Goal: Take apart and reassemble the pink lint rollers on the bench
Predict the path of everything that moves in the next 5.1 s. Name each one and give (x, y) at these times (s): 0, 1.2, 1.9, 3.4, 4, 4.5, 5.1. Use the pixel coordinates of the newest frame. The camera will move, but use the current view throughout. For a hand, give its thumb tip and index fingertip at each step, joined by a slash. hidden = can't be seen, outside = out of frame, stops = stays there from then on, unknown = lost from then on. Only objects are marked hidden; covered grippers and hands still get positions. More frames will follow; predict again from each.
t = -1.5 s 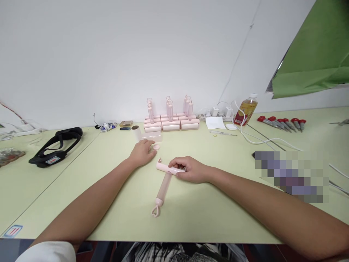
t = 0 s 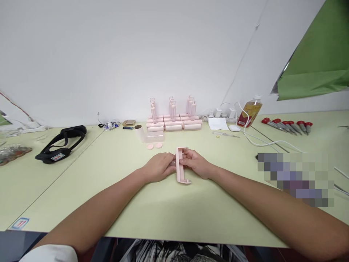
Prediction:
pink roller bracket: (180, 166) (181, 172) (182, 171) (153, 141) stops
clear handle tube: hidden hidden hidden (163, 155) (164, 154) (166, 155) (177, 155)
left hand: (177, 168)/(173, 166) (179, 171)/(172, 168) (179, 171)/(172, 169) (166, 155)/(161, 148) (167, 156)/(160, 149) (168, 157)/(162, 149) (174, 160)/(171, 161)
right hand: (178, 160)/(177, 156) (181, 168)/(174, 166) (180, 168)/(174, 166) (163, 140)/(164, 139) (165, 139)/(164, 139) (171, 147)/(168, 147) (181, 149)/(180, 152)

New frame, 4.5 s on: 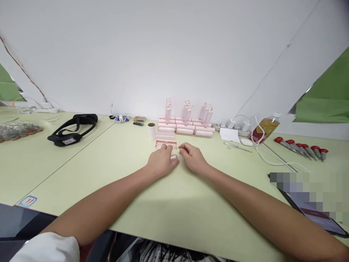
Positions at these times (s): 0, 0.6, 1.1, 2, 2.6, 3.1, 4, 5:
clear handle tube: (174, 156) (188, 159) (191, 163) (190, 134) (178, 132) (163, 125) (152, 126) hidden
pink heart-loop handle cap: hidden hidden (180, 166) (180, 165) (184, 168) (185, 165) (183, 166) (148, 139)
left hand: (177, 160)/(171, 151) (184, 163)/(180, 164) (195, 172)/(191, 176) (186, 168)/(183, 168) (190, 176)/(192, 169) (188, 168)/(192, 163) (189, 173)/(191, 165) (149, 143)/(149, 138)
right hand: (181, 149)/(178, 150) (194, 153)/(192, 157) (189, 162)/(185, 163) (184, 137)/(186, 140) (177, 138)/(177, 139) (160, 129)/(162, 129) (151, 125)/(155, 125) (184, 156)/(181, 152)

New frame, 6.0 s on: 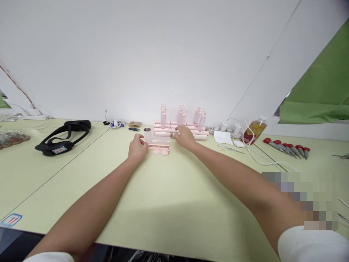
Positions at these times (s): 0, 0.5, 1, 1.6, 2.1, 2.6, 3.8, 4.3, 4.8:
pink roller bracket: hidden hidden (181, 132) (185, 147) (190, 162) (207, 153) (202, 155) (185, 162) (181, 182)
clear handle tube: (183, 121) (183, 122) (183, 124) (193, 133) (204, 156) (217, 149) (214, 148) (202, 167) (191, 203)
pink heart-loop handle cap: (184, 113) (183, 113) (183, 114) (204, 116) (221, 152) (230, 147) (228, 143) (225, 173) (203, 233)
translucent roller cover: hidden hidden (181, 136) (180, 154) (182, 165) (175, 136) (187, 144) stops
white adhesive paper roll: hidden hidden hidden (180, 154) (181, 164) (200, 154) (194, 158) (177, 161) (178, 173)
left hand: (146, 143)/(144, 138) (147, 143)/(147, 139) (150, 144)/(150, 141) (180, 164)/(179, 156) (183, 169)/(183, 170) (175, 140)/(173, 138) (176, 132)/(178, 129) (187, 153)/(183, 152) (190, 177)/(188, 167)
right hand: (177, 134)/(175, 131) (164, 109)/(168, 107) (183, 118)/(183, 116) (194, 120)/(202, 121) (188, 169)/(183, 166) (207, 149)/(205, 151) (201, 151)/(201, 154) (191, 171)/(187, 163) (189, 172)/(190, 167)

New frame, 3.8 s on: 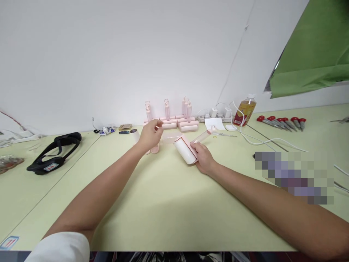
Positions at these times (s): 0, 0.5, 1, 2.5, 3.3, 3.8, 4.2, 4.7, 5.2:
pink roller bracket: (189, 147) (172, 158) (171, 178) (169, 184) (168, 190) (168, 190) (167, 191) (163, 177) (163, 177)
clear handle tube: (201, 138) (188, 160) (180, 198) (168, 209) (172, 194) stops
pink heart-loop handle cap: (211, 131) (210, 163) (191, 226) (166, 245) (183, 217) stops
white adhesive paper roll: (184, 151) (165, 158) (167, 170) (165, 166) (166, 168) (169, 167) (170, 161) (171, 154) (169, 151)
round pink roll end cap: hidden hidden hidden (177, 159) (180, 166) (180, 165) (182, 159) (184, 153) (189, 147)
left hand: (162, 128)/(164, 125) (173, 148)/(171, 147) (179, 172)/(179, 161) (177, 162)/(175, 158) (175, 167)/(178, 163) (178, 169)/(177, 161) (185, 193)/(191, 160) (170, 160)/(170, 150) (168, 153)/(163, 144)
right hand: (190, 143)/(191, 146) (179, 165)/(175, 158) (177, 167)/(180, 161) (175, 166)/(184, 166) (177, 164)/(178, 161) (179, 168)/(177, 162) (181, 157)/(182, 153) (182, 154)/(184, 150) (192, 145)/(192, 141)

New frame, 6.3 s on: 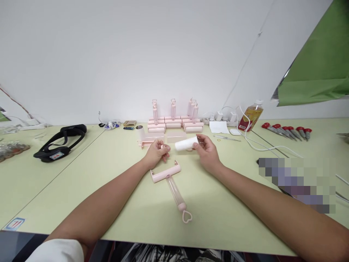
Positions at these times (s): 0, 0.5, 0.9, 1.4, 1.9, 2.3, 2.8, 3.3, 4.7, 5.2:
pink roller bracket: (166, 173) (166, 173) (166, 173) (166, 173) (166, 173) (166, 173) (166, 179) (165, 153) (164, 136) (178, 144)
clear handle tube: (175, 191) (175, 191) (175, 191) (175, 191) (175, 191) (175, 191) (175, 196) (177, 159) (170, 166) (167, 162)
pink heart-loop handle cap: (185, 214) (185, 214) (185, 214) (185, 214) (185, 214) (185, 214) (188, 221) hidden hidden hidden
white adhesive paper roll: (187, 144) (198, 137) (191, 133) stops
round pink roll end cap: hidden (189, 148) (189, 148) (189, 148) (185, 148) (182, 147) (178, 147) (181, 147) stops
round pink roll end cap: (164, 147) (181, 153) (181, 153) (181, 153) (181, 153) (175, 149) stops
left hand: (172, 148)/(163, 145) (173, 153)/(172, 150) (174, 155)/(173, 153) (175, 156)/(174, 154) (175, 154)/(174, 153) (174, 151)/(172, 150) (175, 179)/(166, 177) (166, 148)/(162, 154) (163, 136)/(160, 141) (175, 142)/(175, 143)
right hand: (194, 143)/(195, 136) (199, 132)/(204, 125) (191, 131)/(197, 125) (188, 140)/(193, 131) (189, 147)/(187, 148) (179, 151)/(174, 151) (178, 149)/(172, 145) (182, 164)/(182, 165) (179, 169)/(177, 166) (173, 167)/(175, 166)

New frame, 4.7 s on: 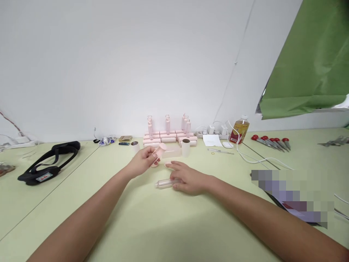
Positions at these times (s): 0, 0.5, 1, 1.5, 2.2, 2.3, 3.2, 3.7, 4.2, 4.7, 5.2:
pink roller bracket: (159, 152) (174, 159) (175, 157) (171, 157) stops
clear handle tube: (166, 183) (163, 180) (165, 181) (168, 182) hidden hidden (162, 170) (179, 144) hidden hidden hidden
pink heart-loop handle cap: hidden hidden hidden (172, 178) (173, 174) (181, 165) (189, 157) stops
left hand: (158, 153)/(155, 157) (171, 157)/(171, 157) (172, 158)/(172, 161) (169, 184)/(166, 187) (167, 182)/(169, 175) (164, 183)/(167, 173) (162, 166)/(159, 162) (170, 173)/(167, 165) (170, 178)/(170, 179) (170, 178)/(171, 181) (172, 180)/(172, 181)
right hand: (176, 186)/(174, 183) (169, 184)/(171, 183) (171, 172)/(171, 171) (168, 178)/(172, 184) (175, 172)/(182, 176) (181, 165)/(186, 169) (189, 153)/(190, 150) (183, 135)/(185, 136) (186, 139)/(188, 140) (190, 122)/(195, 119) (165, 117)/(166, 110)

